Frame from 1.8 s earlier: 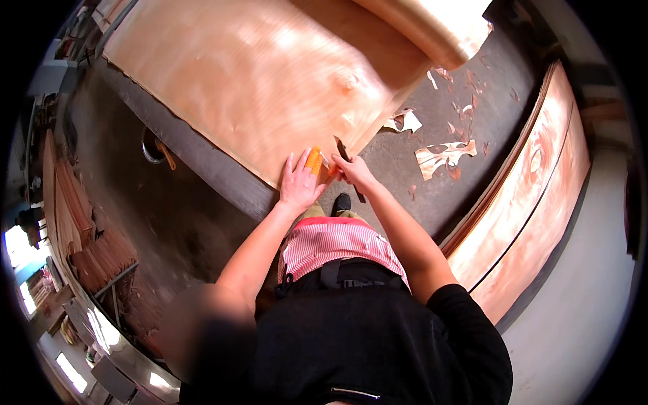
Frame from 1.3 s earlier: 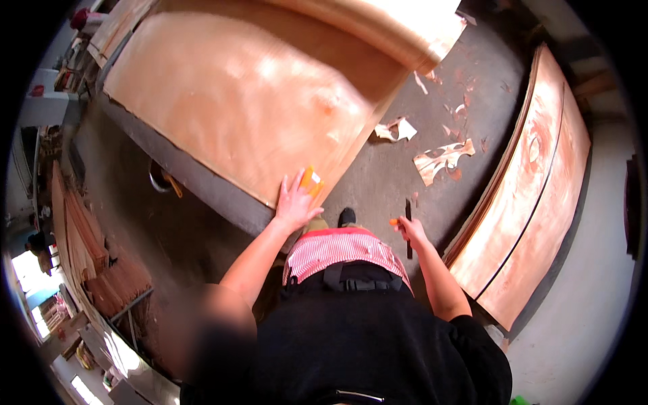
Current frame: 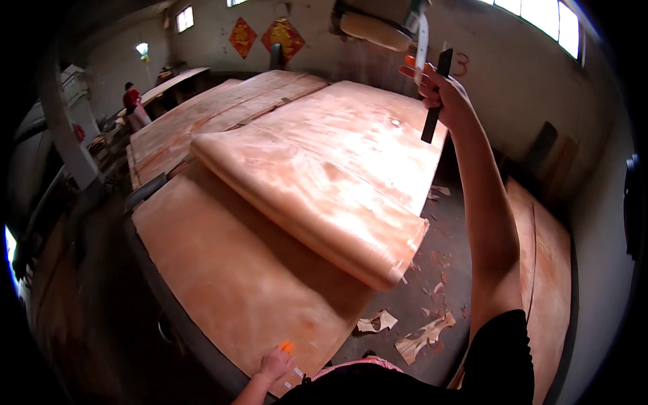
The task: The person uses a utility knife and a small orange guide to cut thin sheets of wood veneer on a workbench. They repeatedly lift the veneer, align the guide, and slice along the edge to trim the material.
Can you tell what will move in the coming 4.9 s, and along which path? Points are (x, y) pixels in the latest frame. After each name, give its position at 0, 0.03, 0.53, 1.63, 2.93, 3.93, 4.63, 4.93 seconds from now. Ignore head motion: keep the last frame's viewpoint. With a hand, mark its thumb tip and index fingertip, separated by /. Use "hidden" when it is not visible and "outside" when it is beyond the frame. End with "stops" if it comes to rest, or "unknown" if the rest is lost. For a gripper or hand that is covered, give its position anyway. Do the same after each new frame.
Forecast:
black utility knife: (436, 95) (434, 91) (416, 163) (394, 315) (274, 396) (257, 355) (281, 320) (279, 317)
white paper tape strip: (421, 51) (421, 47) (407, 116) (384, 280) (257, 394) (246, 367) (266, 346) (264, 345)
left hand: (294, 361)/(290, 349) (293, 359)/(288, 348) (295, 329)/(286, 314) (382, 300)/(386, 302) (250, 390)/(252, 387) (233, 362)/(230, 338) (241, 345)/(241, 333) (263, 328)/(264, 308)
right hand: (430, 65)/(415, 66) (427, 63)/(413, 65) (404, 147)/(395, 153) (380, 307)/(378, 307) (265, 399)/(264, 394) (247, 354)/(248, 357) (270, 315)/(270, 320) (269, 312)/(271, 318)

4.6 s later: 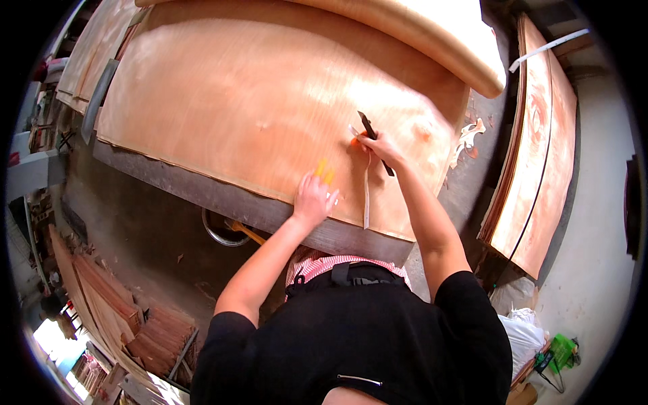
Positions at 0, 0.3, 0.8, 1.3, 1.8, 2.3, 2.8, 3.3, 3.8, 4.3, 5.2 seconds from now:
black utility knife: (375, 141) (369, 138) (404, 125) (439, 212) (382, 256) (301, 291) (194, 274) (151, 215) (152, 146) (155, 139) (152, 138)
white paper tape strip: (367, 182) (362, 181) (384, 155) (407, 206) (359, 278) (296, 306) (193, 284) (150, 228) (149, 163) stops
left hand: (340, 195)/(331, 178) (355, 160)/(347, 132) (361, 165)/(347, 141) (321, 205)/(309, 180) (265, 284)/(252, 271) (240, 306)/(235, 301) (186, 297)/(184, 292) (152, 254)/(153, 247) (120, 191)/(121, 182) (136, 170)/(138, 147) (141, 169)/(143, 142)
right hand: (358, 138)/(358, 145) (354, 135)/(356, 143) (397, 133)/(398, 139) (433, 208)/(427, 213) (375, 260)/(368, 254) (295, 291)/(292, 288) (188, 273)/(191, 274) (148, 224)/(153, 227) (143, 148)/(147, 149) stops

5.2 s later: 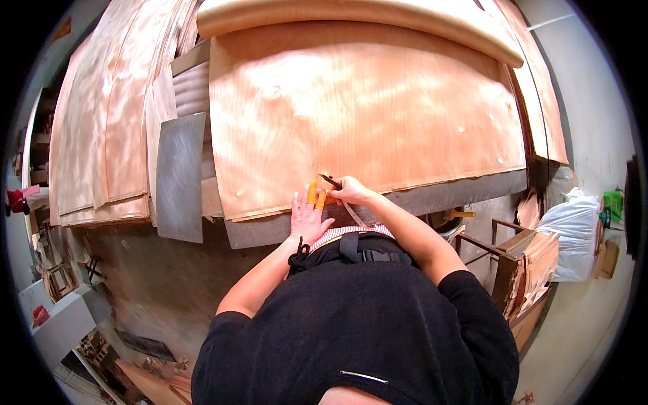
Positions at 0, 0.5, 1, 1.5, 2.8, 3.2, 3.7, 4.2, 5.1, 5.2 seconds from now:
black utility knife: (332, 182) (332, 183) (330, 184) (335, 183) (335, 157) (351, 131) (278, 173) (245, 185) (244, 160) (239, 151)
white paper tape strip: (349, 210) (348, 209) (347, 210) (350, 209) (348, 185) (345, 142) (282, 189) (264, 197) (243, 174) (235, 166)
left hand: (333, 221)/(321, 191) (331, 225)/(323, 198) (330, 224)/(322, 198) (333, 224)/(321, 193) (333, 192)/(319, 165) (338, 186)/(321, 159) (279, 214)/(254, 200) (266, 225)/(244, 213) (261, 218)/(240, 204) (256, 215)/(237, 202)
right hand: (327, 194)/(334, 198) (328, 194)/(333, 198) (330, 195)/(333, 197) (335, 195)/(337, 196) (334, 166)/(340, 168) (349, 145)/(355, 149) (278, 187)/(283, 190) (246, 199)/(253, 198) (247, 169)/(253, 170) (239, 163)/(244, 167)

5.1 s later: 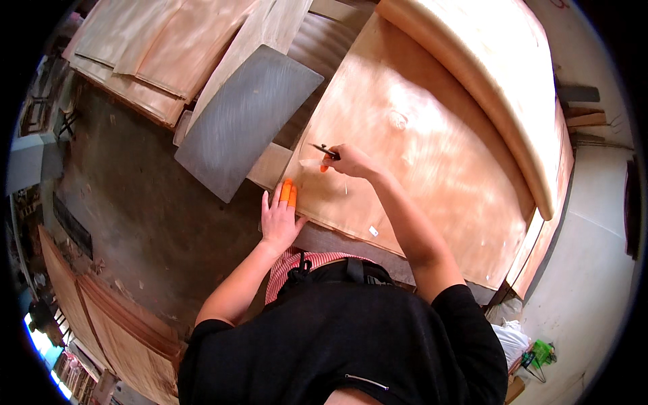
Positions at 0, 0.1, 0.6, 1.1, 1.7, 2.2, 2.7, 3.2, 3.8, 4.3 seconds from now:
black utility knife: (327, 152) (332, 143) (345, 142) (344, 140) (343, 144) (338, 140) (360, 141) (321, 167) (353, 146) (431, 244)
white paper tape strip: (317, 164) (318, 153) (333, 153) (333, 153) (324, 141) (326, 147) (333, 143) (309, 172) (344, 151) (434, 226)
left hand: (305, 216)/(294, 189) (304, 211)/(294, 187) (320, 172)/(307, 145) (319, 175)/(307, 145) (316, 176)/(307, 145) (324, 167)/(317, 138) (295, 133)/(288, 127) (304, 191)/(297, 167) (304, 188)/(299, 165) (388, 72)/(400, 38)
right hand: (326, 164)/(328, 167) (326, 155)/(325, 160) (329, 143)/(323, 143) (328, 140)/(325, 145) (327, 142)/(326, 148) (333, 148)/(334, 153) (342, 145)/(339, 150) (307, 171)/(311, 178) (355, 158)/(354, 164) (435, 231)/(429, 236)

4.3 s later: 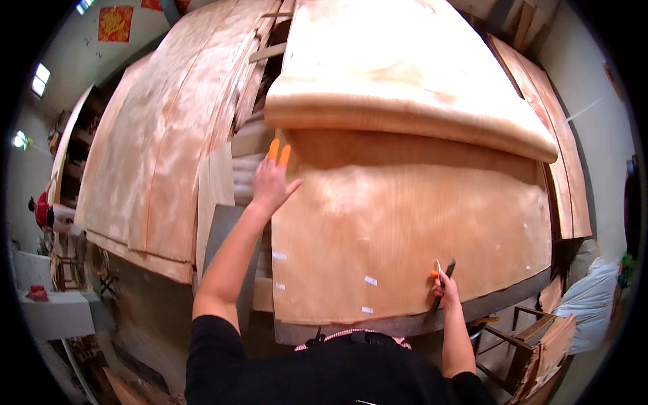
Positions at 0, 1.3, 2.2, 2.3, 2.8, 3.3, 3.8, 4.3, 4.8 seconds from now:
black utility knife: (443, 283) (442, 287) (440, 280) (439, 279) (446, 327) (448, 351) (445, 347) (453, 363) (463, 386)
white paper tape strip: (437, 266) (437, 272) (434, 265) (434, 265) (439, 321) (445, 341) (444, 342) (448, 361) (460, 381)
large wood veneer sheet: (405, 111) (408, 121) (409, 165) (409, 168) (406, 207) (402, 234) (411, 219) (457, 252) (465, 247)
left hand: (300, 182)/(287, 150) (245, 121)/(250, 119) (194, 162)/(230, 161) (193, 169)/(229, 167) (269, 280)/(272, 277) (307, 313)/(293, 299) (299, 307)/(289, 297) (406, 333)/(401, 321) (483, 298)/(480, 277)
right hand: (441, 270)/(438, 278) (442, 276)/(437, 282) (438, 267)/(431, 274) (438, 266)/(431, 273) (442, 323)/(433, 325) (448, 343)/(440, 342) (444, 344)/(437, 344) (449, 363)/(442, 362) (461, 382)/(457, 380)

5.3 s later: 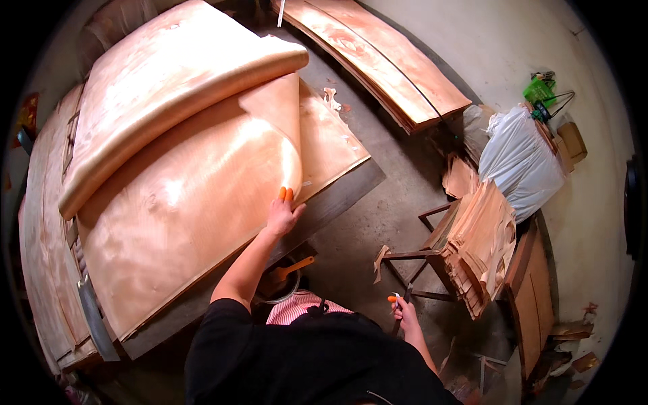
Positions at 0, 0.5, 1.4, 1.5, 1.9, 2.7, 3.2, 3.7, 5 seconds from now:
black utility knife: (402, 309) (401, 245) (366, 189) (360, 188) (300, 198) (220, 222) (211, 200) (223, 240) (192, 263)
white paper tape strip: (396, 298) (390, 238) (347, 194) (343, 196) (295, 212) (209, 237) (205, 220) (212, 256) (182, 279)
large wood veneer sheet: (197, 192) (244, 185) (210, 206) stops
left hand: (304, 205)/(289, 188) (309, 222)/(297, 200) (273, 216)/(266, 224) (235, 229)/(210, 238) (215, 247)/(196, 253) (212, 247)/(209, 246) (204, 259)/(191, 262) (220, 262)/(205, 264) (196, 279)/(180, 282)
right hand: (399, 298)/(392, 300) (393, 237)/(390, 243) (352, 192)/(352, 198) (348, 193)/(348, 199) (299, 210)/(303, 212) (213, 235)/(219, 235) (210, 212)/(218, 213) (217, 253)/(224, 253) (184, 275)/(194, 275)

